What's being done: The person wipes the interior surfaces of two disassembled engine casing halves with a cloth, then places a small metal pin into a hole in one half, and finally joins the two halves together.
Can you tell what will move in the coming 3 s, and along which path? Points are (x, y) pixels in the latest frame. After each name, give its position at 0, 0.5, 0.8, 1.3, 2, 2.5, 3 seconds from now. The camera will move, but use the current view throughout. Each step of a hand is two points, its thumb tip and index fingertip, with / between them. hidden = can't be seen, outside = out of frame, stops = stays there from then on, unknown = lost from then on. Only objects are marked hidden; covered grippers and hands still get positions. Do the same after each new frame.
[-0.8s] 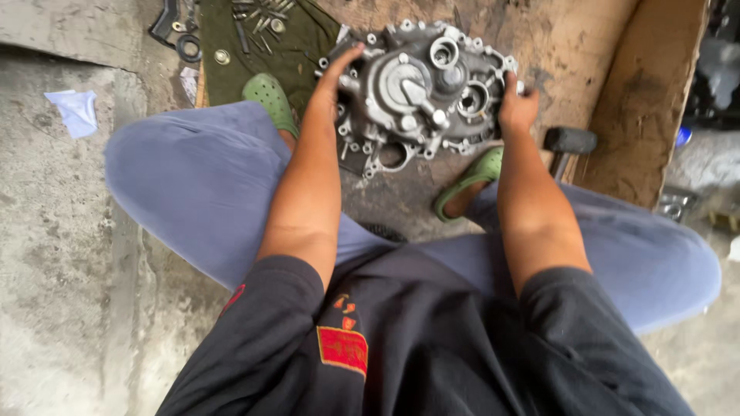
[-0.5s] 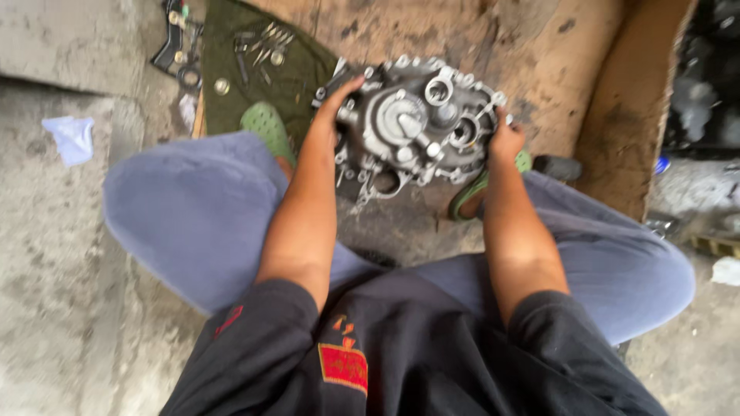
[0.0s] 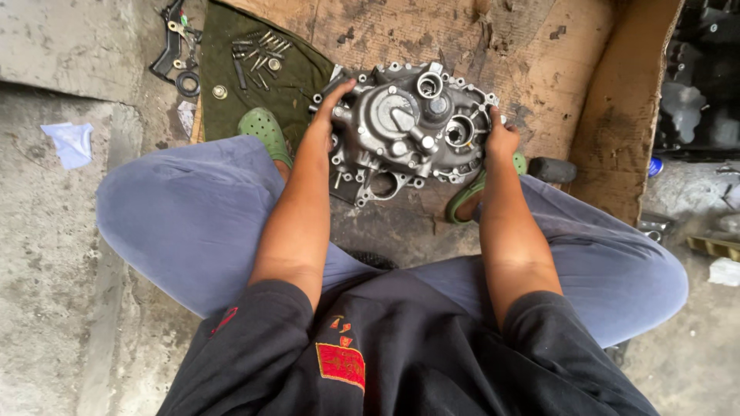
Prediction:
left hand: (356, 79)/(348, 88) (356, 81)/(349, 86) (357, 83)/(348, 88) (357, 66)/(359, 97) (365, 55)/(368, 63) (364, 74)/(367, 86) (366, 75)/(367, 83)

